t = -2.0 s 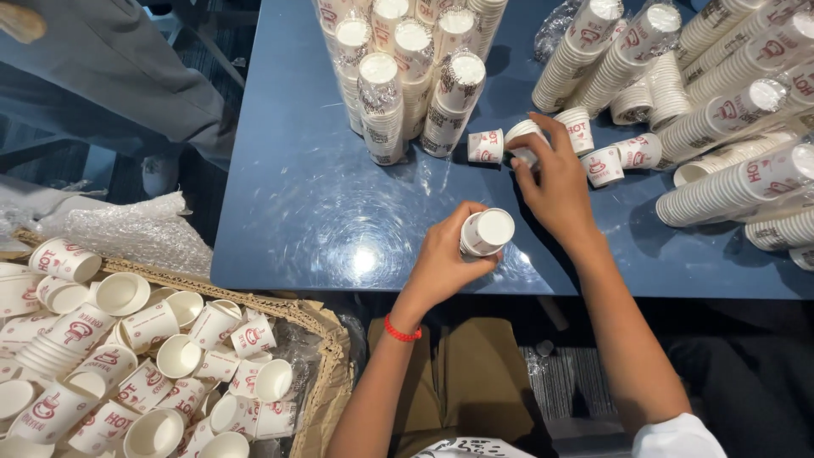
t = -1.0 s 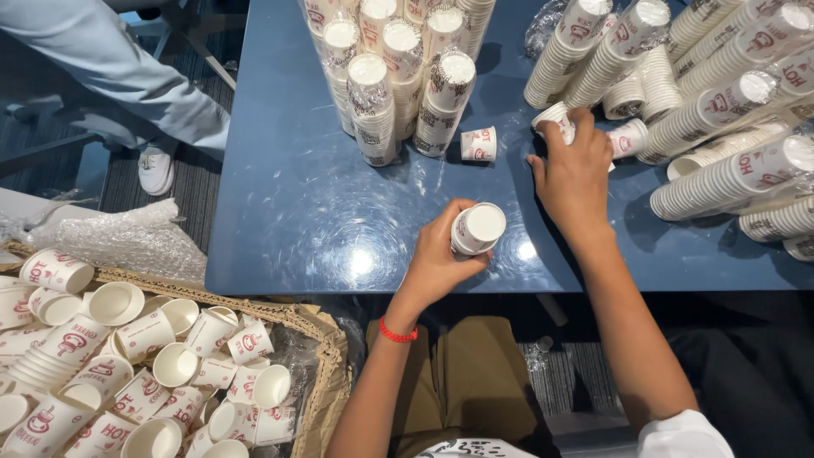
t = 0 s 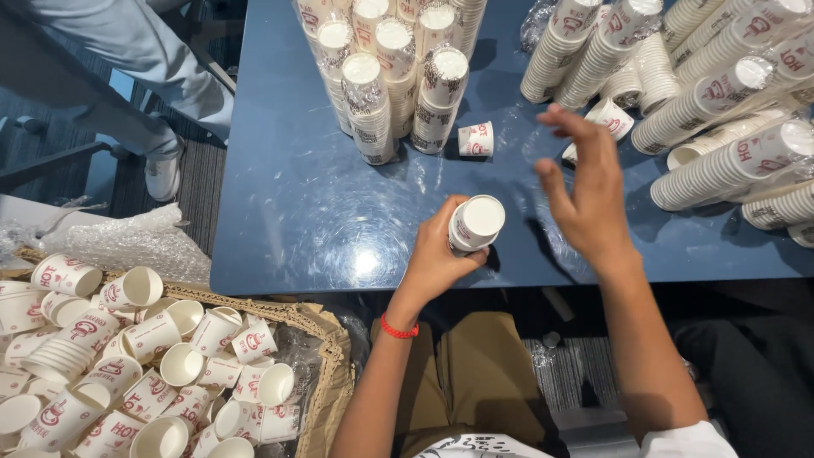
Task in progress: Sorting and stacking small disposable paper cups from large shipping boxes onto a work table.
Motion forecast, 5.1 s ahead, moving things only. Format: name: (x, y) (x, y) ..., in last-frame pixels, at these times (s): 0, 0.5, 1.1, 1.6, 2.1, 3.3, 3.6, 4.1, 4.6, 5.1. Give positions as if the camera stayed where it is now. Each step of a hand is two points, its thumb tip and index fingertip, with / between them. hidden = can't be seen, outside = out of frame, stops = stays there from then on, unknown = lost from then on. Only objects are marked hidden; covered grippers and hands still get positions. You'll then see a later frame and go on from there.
white paper cup with red print: (572, 153) (540, 205) (479, 217) hidden hidden hidden hidden hidden hidden hidden
bunch of loose paper cups: hidden hidden hidden hidden hidden outside outside outside (638, 132) (626, 117)
left hand: (488, 251)/(478, 212) (490, 250)/(479, 213) (493, 253)/(472, 200) (425, 319)/(397, 287) outside outside outside outside (576, 182)/(566, 109) (602, 153)/(630, 54)
right hand: (530, 160)/(554, 115) (544, 212)/(541, 185) (472, 258)/(526, 182) (476, 284)/(489, 268) (297, 447)/(276, 442) outside/(41, 438) outside outside/(87, 421) (599, 201)/(678, 75) (620, 149)/(675, 87)

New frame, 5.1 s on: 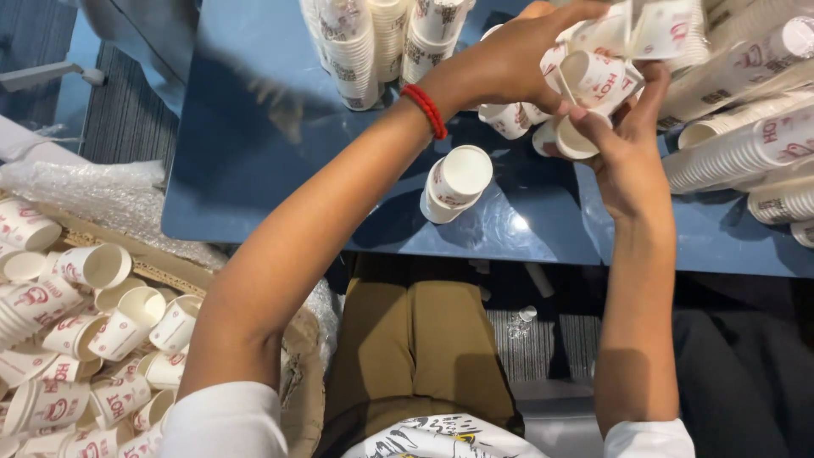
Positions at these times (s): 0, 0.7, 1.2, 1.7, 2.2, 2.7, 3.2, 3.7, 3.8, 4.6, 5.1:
bunch of loose paper cups: (591, 79) (517, 124) stops
clear plastic sleeve: hidden hidden outside outside (157, 407) (425, 351) (449, 344) (477, 350) (491, 353) (414, 362) (470, 345)
short stack of paper cups: hidden hidden hidden hidden hidden hidden hidden hidden hidden (612, 203) (566, 216)
left hand: (563, 117)/(604, 6) (427, 73)/(419, 26) outside outside outside (378, 302)/(416, 290) (426, 291)/(417, 284) (431, 305)/(418, 295) (425, 305)/(412, 303) (391, 299)/(395, 299) (415, 309)/(417, 299)
right hand: (576, 111)/(644, 48) (582, 162)/(636, 128) (313, 293)/(311, 290) outside (222, 350)/(230, 345) (452, 297)/(449, 294) (473, 303)/(456, 272) (484, 304)/(484, 284) (485, 298)/(489, 270) (607, 213)/(645, 202) (466, 287)/(455, 253)

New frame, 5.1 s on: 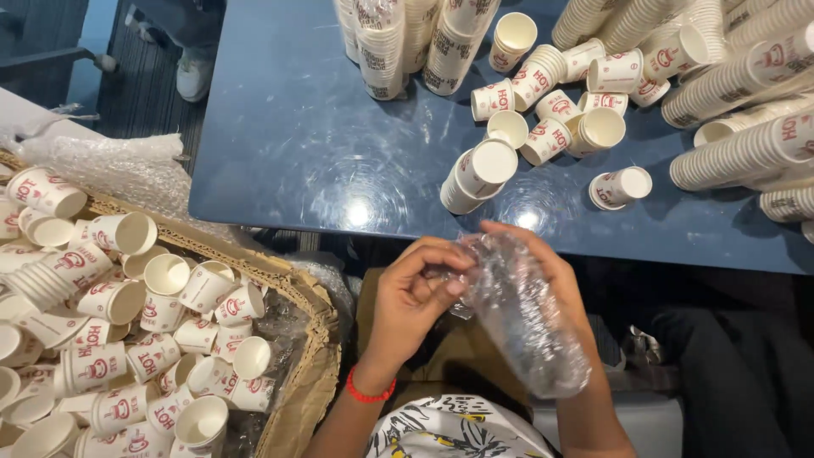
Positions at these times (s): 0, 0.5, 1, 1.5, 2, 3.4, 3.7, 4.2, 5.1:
tall stack of paper cups: (478, 176) (478, 176) (478, 176) (478, 176) (478, 177) (455, 224) (488, 238) (464, 218) (459, 158)
clear plastic sleeve: (521, 312) (442, 318) (510, 312) (491, 198) (482, 164) (455, 225) (503, 239) (461, 219) (459, 158)
left hand: (460, 277)/(461, 268) (469, 288)/(473, 266) (463, 271)/(460, 260) (461, 184)/(464, 144) (438, 206)/(447, 168) (473, 270)/(450, 274) (498, 263)/(468, 255) (480, 252)/(467, 238) (380, 191)/(354, 172)
right hand: (514, 256)/(500, 224) (501, 272)/(474, 249) (530, 255)/(536, 244) (518, 159)/(520, 133) (494, 206)/(492, 192) (497, 260)/(506, 266) (560, 257)/(534, 258) (464, 265)/(475, 236) (443, 185)/(504, 131)

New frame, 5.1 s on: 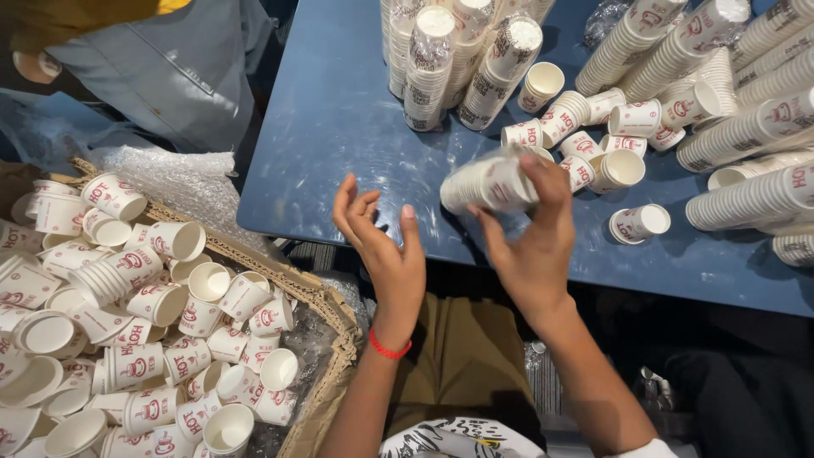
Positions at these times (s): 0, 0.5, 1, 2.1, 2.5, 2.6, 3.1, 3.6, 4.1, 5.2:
tall stack of paper cups: (493, 183) (464, 89) stops
clear plastic sleeve: (493, 183) (464, 89) stops
short stack of paper cups: (639, 224) (639, 224) (639, 224) (639, 224) (639, 224) (639, 224) (579, 212) hidden hidden hidden
white paper cup with red print: (548, 160) (548, 160) (526, 208) (517, 205) (517, 214) (521, 218) (524, 215) (526, 218) stops
white paper cup with red print: hidden hidden (616, 221) (566, 201) (513, 213) (516, 219) (520, 213) hidden hidden hidden
few nested paper cups: (617, 170) (617, 170) (617, 170) (617, 170) (617, 170) (617, 170) (617, 170) (617, 170) (595, 206) (541, 213)
left hand: (414, 209)/(391, 191) (412, 213)/(400, 188) (465, 239)/(456, 207) (526, 231)/(509, 180) (505, 229)/(515, 169) (511, 235)/(519, 173) (525, 240)/(520, 189) stops
right hand: (474, 207)/(539, 162) (454, 133)/(499, 49) (502, 220)/(508, 204) (560, 211)/(574, 194) (508, 229)/(512, 191) (522, 231)/(527, 197) (576, 224)/(603, 203) (601, 196)/(640, 166) (576, 228)/(606, 211) (570, 147)/(582, 121)

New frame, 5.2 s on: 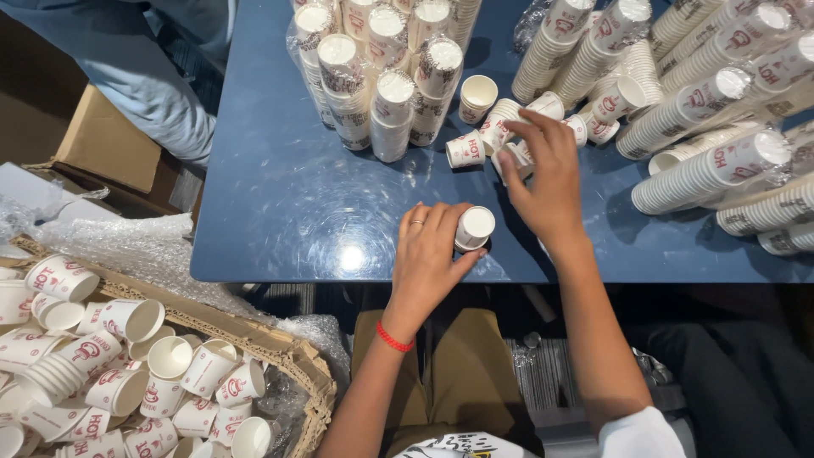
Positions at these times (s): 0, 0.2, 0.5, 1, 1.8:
short stack of paper cups: (500, 123) (501, 118) (514, 120) (485, 215) (474, 214)
right hand: (505, 152)/(511, 126) (488, 161)/(488, 119) (502, 152)/(506, 122) (514, 213)/(488, 194) (520, 190)/(503, 176)

